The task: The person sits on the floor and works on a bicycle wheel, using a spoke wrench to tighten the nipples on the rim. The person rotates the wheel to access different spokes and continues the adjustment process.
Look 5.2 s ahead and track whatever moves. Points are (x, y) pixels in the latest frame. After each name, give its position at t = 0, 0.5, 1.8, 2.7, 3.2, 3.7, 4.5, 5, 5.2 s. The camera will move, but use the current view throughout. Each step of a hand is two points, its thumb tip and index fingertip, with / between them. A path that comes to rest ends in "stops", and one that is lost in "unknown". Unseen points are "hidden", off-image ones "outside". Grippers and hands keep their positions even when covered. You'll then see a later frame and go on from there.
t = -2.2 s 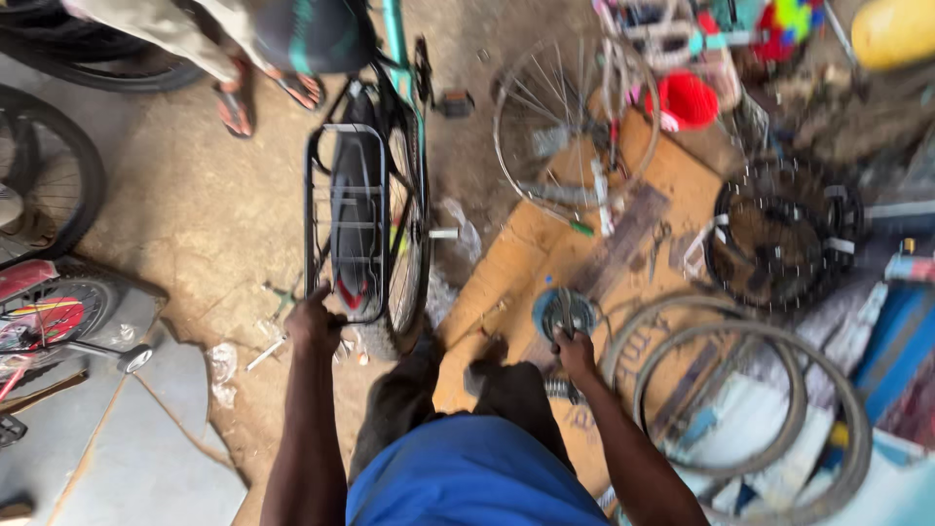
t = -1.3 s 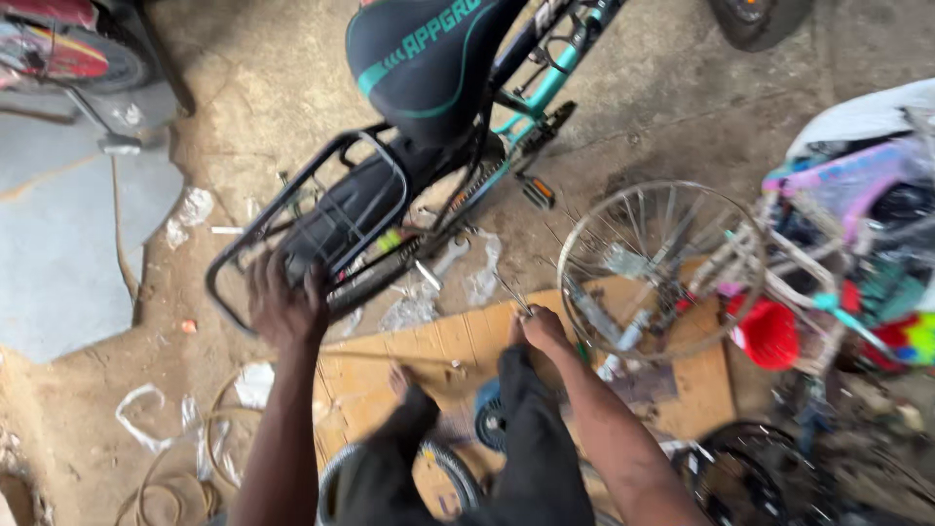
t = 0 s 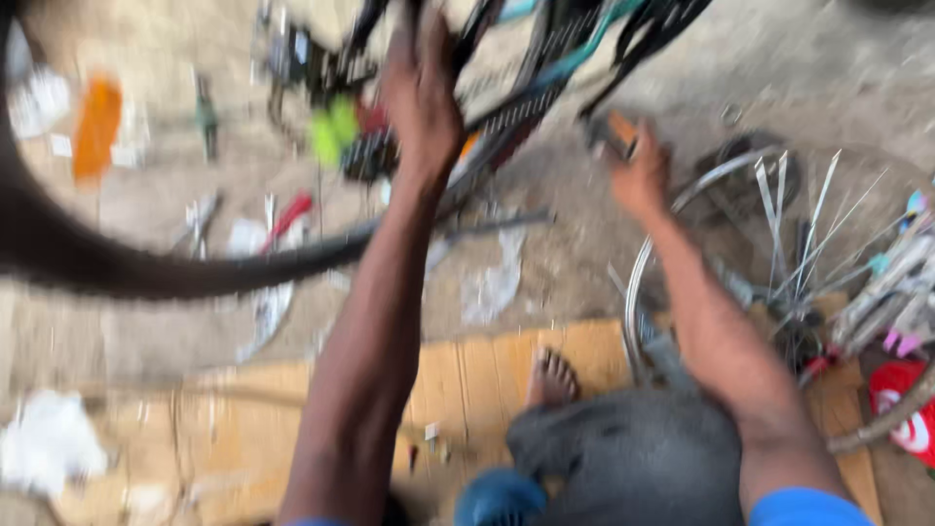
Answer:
teal and black fat-tire bicycle: (467, 73) (480, 89) (484, 27) (495, 17) outside outside (512, 1) outside outside
left hand: (430, 36)/(439, 52) (316, 126)/(351, 140) (325, 29)/(361, 56) (334, 31)/(362, 65) (323, 45)/(348, 69) (318, 17)/(348, 65) (325, 38)/(351, 71) (323, 24)/(354, 70) (340, 26)/(365, 74)
right hand: (597, 155)/(625, 135) (563, 234)/(566, 227) (741, 50)/(768, 17) (568, 180)/(579, 169) (661, 161)/(665, 151) outside (557, 219)/(584, 182) (559, 222)/(565, 203) (564, 220)/(561, 201)

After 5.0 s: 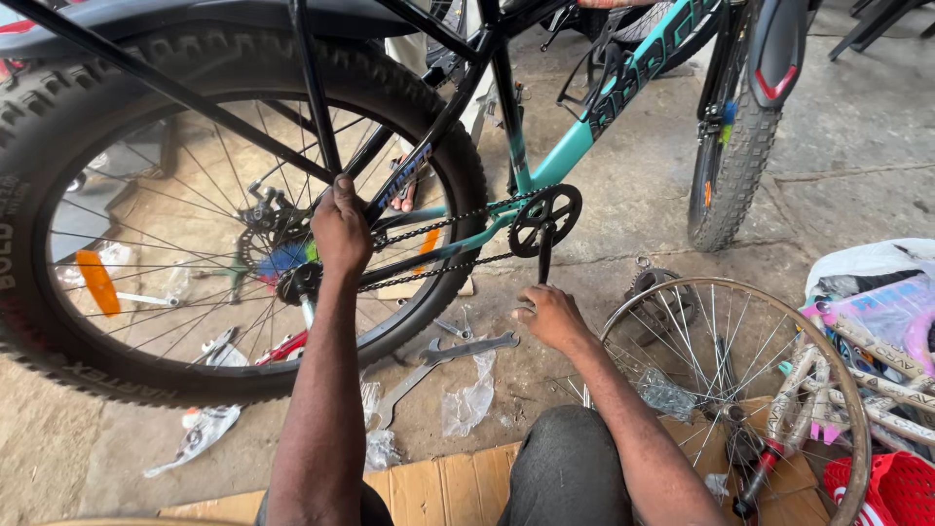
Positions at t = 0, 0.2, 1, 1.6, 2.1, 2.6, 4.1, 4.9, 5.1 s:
teal and black fat-tire bicycle: (467, 161) (478, 153) (485, 111) (460, 170) (434, 180) (452, 206) (493, 272) stops
left hand: (343, 176)/(360, 204) (353, 178)/(366, 208) (355, 184)/(351, 192) (346, 230)/(321, 223) (316, 239)/(287, 229) (324, 254)/(306, 253) (437, 301)/(428, 293) (391, 323)/(379, 314) (375, 340)/(355, 335)
right hand: (518, 316)/(521, 302) (523, 317)/(519, 302) (514, 230)/(517, 228) (489, 288)/(493, 271) (564, 45)/(511, 60) (589, 140)/(586, 131) outside outside outside

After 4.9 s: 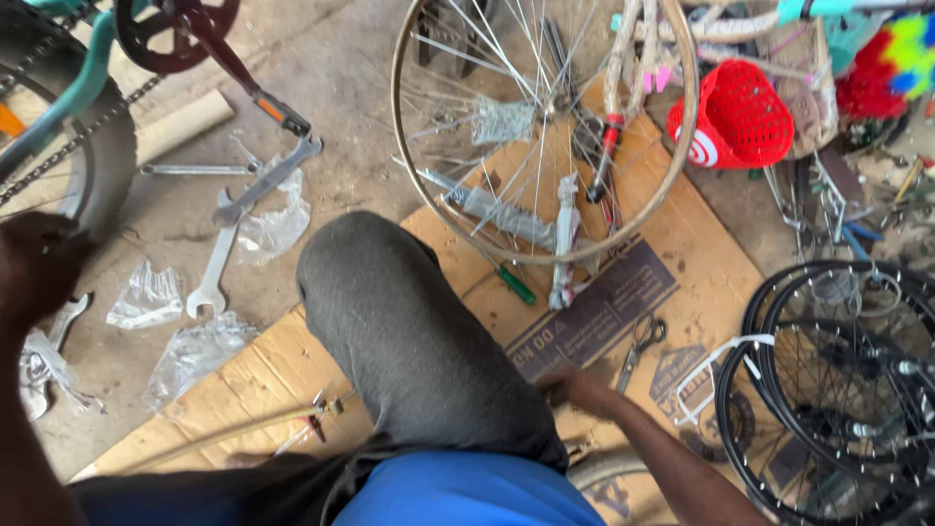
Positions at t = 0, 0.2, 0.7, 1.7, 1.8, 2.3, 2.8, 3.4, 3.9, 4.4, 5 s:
bare steel spoked bicycle wheel: (546, 105) (546, 105) (538, 103) (510, 91) (428, 93) (306, 124) (279, 169) (182, 163) (123, 87) (139, 75) (250, 110)
clear printed plastic bag: (200, 355) (200, 355) (200, 355) (200, 355) (200, 355) (200, 355) (200, 355) (200, 355) (200, 355) (200, 355) (161, 362)
left hand: (94, 236)/(72, 234) (75, 270)/(48, 278) (22, 383)/outside outside (20, 188)/outside unknown
right hand: (552, 379)/(541, 372) (595, 243)/(596, 241) (532, 121)/(547, 126) (546, 104)/(546, 96) (477, 104)/(482, 96) (330, 176)/(324, 169) (324, 251)/(321, 238) (430, 205)/(430, 197) outside outside outside

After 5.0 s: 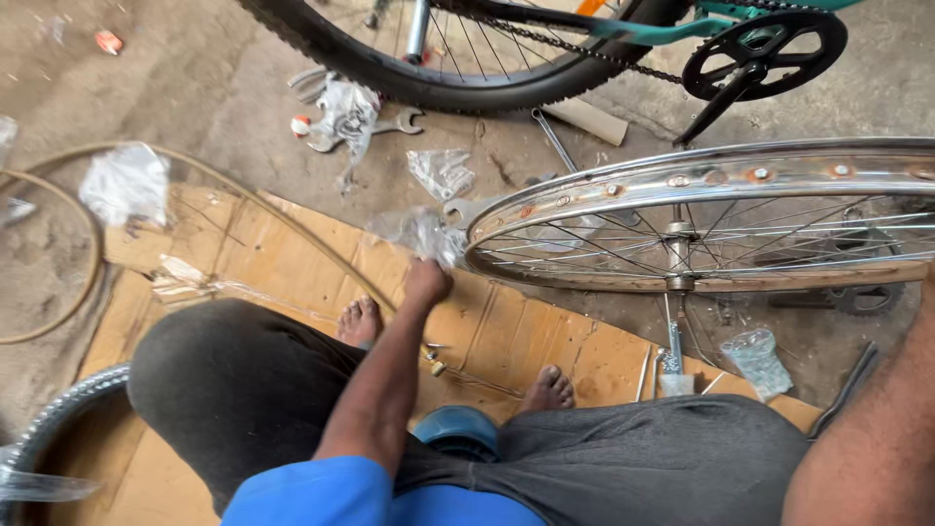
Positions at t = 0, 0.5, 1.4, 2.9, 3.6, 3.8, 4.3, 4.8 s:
bare steel spoked bicycle wheel: (687, 226) (704, 260) (666, 340) (638, 265) (623, 215) (630, 192) (643, 195) (656, 198)
small round spoke wrench: hidden hidden hidden hidden (858, 208) (858, 208) (858, 208) (831, 241)
clear printed plastic bag: (413, 234) (374, 239) (325, 207) stops
metal stand with chainring base: (855, 285) (855, 285) (855, 285) (855, 285) (855, 285) outside (842, 363) (842, 363)
left hand: (448, 269)/(440, 268) (371, 168)/(345, 159) (512, 372)/(510, 341) (548, 273)/(574, 185) (566, 215)/(579, 174) (570, 213)/(584, 173) unknown
right hand: (874, 165)/(869, 174) outside (888, 298)/(872, 270) (716, 138)/(719, 127) (756, 253)/(774, 249) (741, 237)/(755, 226) (745, 248)/(768, 246) (772, 261)/(803, 255)

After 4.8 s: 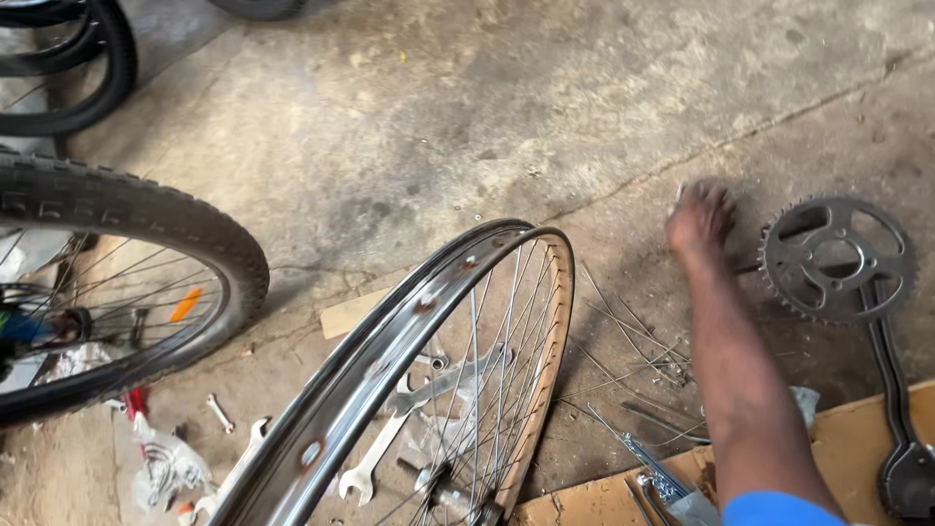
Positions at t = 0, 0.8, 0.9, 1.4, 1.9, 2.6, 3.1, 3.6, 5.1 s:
bare steel spoked bicycle wheel: (424, 402) outside outside outside outside outside outside outside outside
small round spoke wrench: (690, 194) outside outside outside hidden outside hidden hidden hidden
left hand: (341, 525)/(306, 484) outside outside outside outside outside outside outside outside
right hand: (674, 213)/(697, 186) (444, 478)/(437, 438) outside/(374, 504) outside outside outside outside outside outside

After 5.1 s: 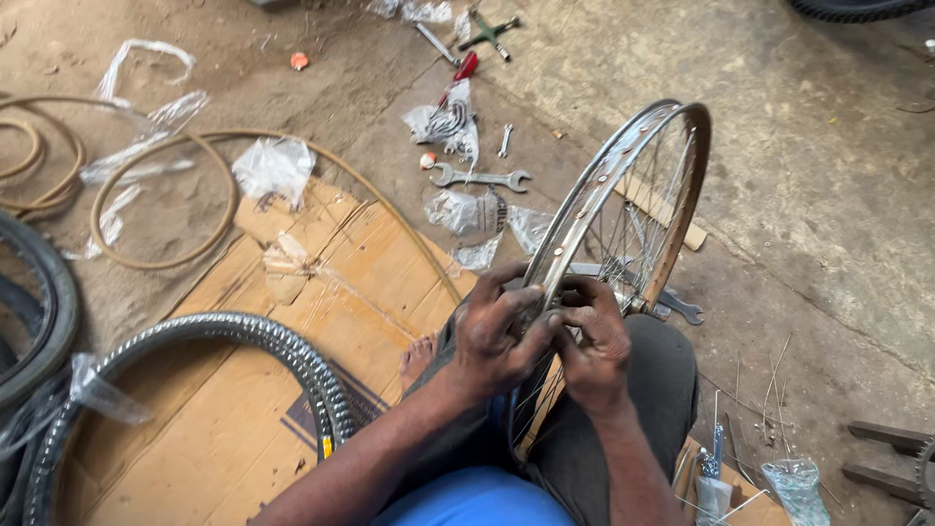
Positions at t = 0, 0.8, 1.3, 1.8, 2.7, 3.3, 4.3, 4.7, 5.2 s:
bare steel spoked bicycle wheel: (606, 270) (617, 263) (624, 269) (628, 264) (630, 263) (627, 282) stops
small round spoke wrench: (567, 310) (583, 321) (592, 327) (595, 301) (587, 313) (557, 325) (573, 310) (568, 312) (577, 331)
left hand: (557, 317)/(540, 288) (578, 326)/(560, 297) (584, 329)/(566, 300) (588, 332)/(569, 299) (577, 333)/(557, 300) (562, 341)/(550, 310) (566, 336)/(553, 310) (565, 336)/(553, 307) (567, 343)/(556, 313)
right hand: (552, 316)/(565, 299) (569, 307)/(586, 290) (577, 323)/(584, 305) (592, 313)/(571, 295) (572, 325)/(587, 302) (544, 337)/(531, 308) (556, 331)/(555, 308) (548, 318)/(557, 295) (545, 340)/(557, 314)

